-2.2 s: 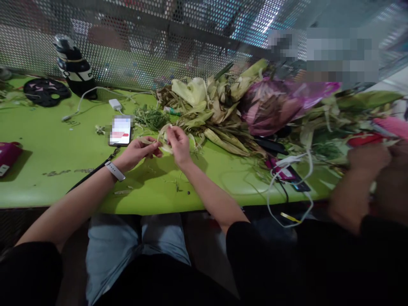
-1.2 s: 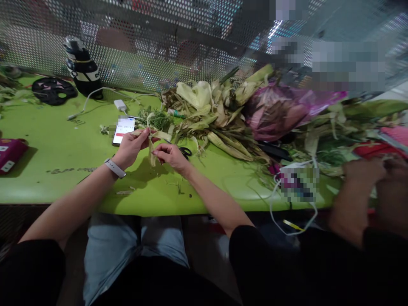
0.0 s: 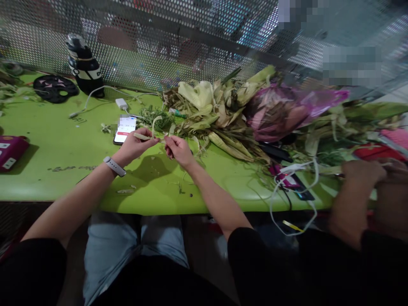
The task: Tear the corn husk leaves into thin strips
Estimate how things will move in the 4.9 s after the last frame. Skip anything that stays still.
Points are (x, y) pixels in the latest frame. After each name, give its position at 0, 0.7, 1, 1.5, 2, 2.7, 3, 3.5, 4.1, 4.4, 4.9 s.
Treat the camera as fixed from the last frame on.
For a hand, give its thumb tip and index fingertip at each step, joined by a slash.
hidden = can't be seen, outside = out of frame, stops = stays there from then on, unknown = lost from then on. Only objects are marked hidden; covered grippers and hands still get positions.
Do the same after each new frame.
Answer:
pale green corn husk piece: (157, 134) (164, 141) (165, 152) (163, 156) (162, 158) (165, 152) (169, 138) (162, 135) (158, 137) (159, 139) (160, 134)
left hand: (161, 141)/(152, 142) (165, 149)/(164, 150) (165, 153)/(164, 155) (168, 152)/(165, 157) (169, 153)/(167, 160) (166, 150)/(162, 158) (161, 139)/(166, 143) (161, 137)/(159, 141) (161, 136)/(158, 137) (160, 137)/(156, 137) (163, 141)/(161, 143)
right hand: (165, 136)/(167, 148) (167, 135)/(161, 137) (167, 135)/(163, 137) (163, 138)/(163, 139) (165, 136)/(165, 137) (166, 135)/(171, 146) (184, 125)/(181, 137) (168, 135)/(172, 145) (153, 149)/(158, 153) (155, 152)/(161, 156) (163, 138)/(168, 150)

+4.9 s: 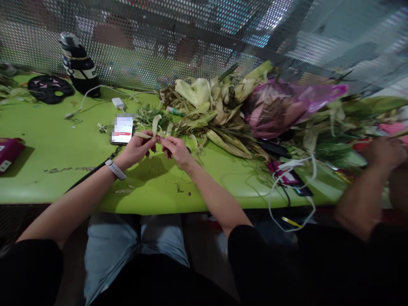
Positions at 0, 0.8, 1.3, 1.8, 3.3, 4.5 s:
pale green corn husk piece: (156, 133) (158, 138) (160, 143) (160, 142) (161, 150) (158, 134)
left hand: (160, 140)/(158, 142) (154, 143)/(157, 139) (158, 151)/(159, 141) (158, 141)/(162, 140) (161, 143)/(156, 151) (159, 138)/(150, 152)
right hand: (160, 138)/(165, 149) (153, 147)/(160, 155) (158, 143)/(163, 145) (163, 137)/(164, 141) (162, 136)/(164, 142) (162, 140)/(166, 151)

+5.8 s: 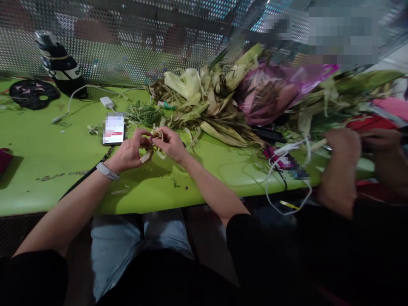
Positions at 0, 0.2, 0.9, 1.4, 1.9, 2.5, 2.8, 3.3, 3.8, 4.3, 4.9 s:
pale green corn husk piece: (152, 141) (155, 139) (153, 140) (160, 141) (151, 138) (146, 136) (151, 130) (144, 130) (138, 135) (141, 132) (150, 133)
left hand: (153, 156)/(152, 137) (155, 148)/(150, 136) (154, 147)/(152, 152) (159, 151)/(157, 142) (148, 135)/(149, 140) (146, 132)/(147, 138) (148, 134)/(149, 141) (146, 133)/(149, 142) (139, 128)/(141, 136) (145, 134)/(143, 140) (148, 142)/(148, 140)
right hand: (150, 139)/(155, 140) (152, 134)/(158, 138) (157, 128)/(162, 135) (156, 127)/(164, 138) (165, 125)/(167, 124) (160, 127)/(157, 135) (155, 131)/(160, 143) (151, 134)/(158, 144) (136, 155)/(140, 151) (147, 142)/(148, 143) (150, 136)/(154, 140)

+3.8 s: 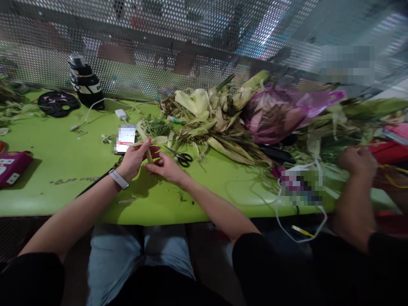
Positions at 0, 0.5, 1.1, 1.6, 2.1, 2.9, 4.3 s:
pale green corn husk piece: (150, 145) (153, 143) (161, 145) (159, 148) (158, 145) (160, 149) (158, 143)
left hand: (151, 139)/(152, 146) (156, 145)/(154, 150) (158, 153)/(159, 151) (156, 151)/(158, 152) (156, 147)/(155, 148) (161, 155)/(161, 156) (154, 146)/(153, 142)
right hand: (146, 164)/(150, 160) (158, 153)/(158, 154) (161, 148)/(164, 152) (162, 147)/(166, 151) (156, 153)/(160, 150) (161, 149)/(163, 152) (163, 150)/(162, 150)

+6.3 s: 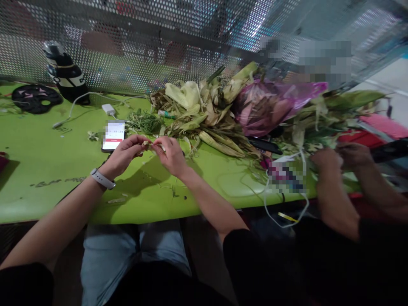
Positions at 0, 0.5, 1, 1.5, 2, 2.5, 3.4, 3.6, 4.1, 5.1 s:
pale green corn husk piece: (147, 144) (154, 147) (151, 144) (151, 149) (149, 146) (150, 147) (153, 147) (153, 148) (153, 151) (154, 156)
left hand: (146, 147)/(149, 143) (149, 146)/(149, 144) (148, 147)/(143, 144) (150, 150)/(145, 146) (149, 149)/(143, 146) (152, 151)/(144, 146) (152, 152)/(145, 146) (151, 153)/(147, 149) (149, 154)/(151, 151) (151, 161)/(153, 154)
right hand: (151, 145)/(152, 147) (153, 143)/(156, 145) (152, 145)/(158, 138) (152, 147)/(151, 145) (152, 148)/(148, 146) (153, 148)/(151, 148) (154, 150)/(156, 145) (153, 151)/(157, 143) (152, 147)/(155, 148) (151, 147)/(156, 149)

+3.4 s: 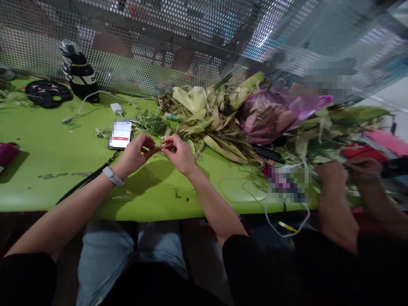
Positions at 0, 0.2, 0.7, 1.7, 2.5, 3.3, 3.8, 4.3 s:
pale green corn husk piece: (159, 147) (159, 148) (159, 150) (159, 156) (160, 154) (155, 149) (161, 144) (158, 151)
left hand: (158, 152)/(152, 145) (157, 152)/(154, 148) (156, 154)/(157, 151) (157, 160)/(159, 154) (154, 142)/(155, 153) (158, 144)/(152, 151) (158, 144)/(158, 147) (161, 151)/(160, 149)
right hand: (161, 150)/(163, 145) (160, 151)/(164, 143) (158, 147)/(161, 148) (158, 147)/(162, 149) (167, 140)/(167, 142) (158, 146)/(160, 145) (172, 135)/(173, 138) (164, 140)/(164, 142)

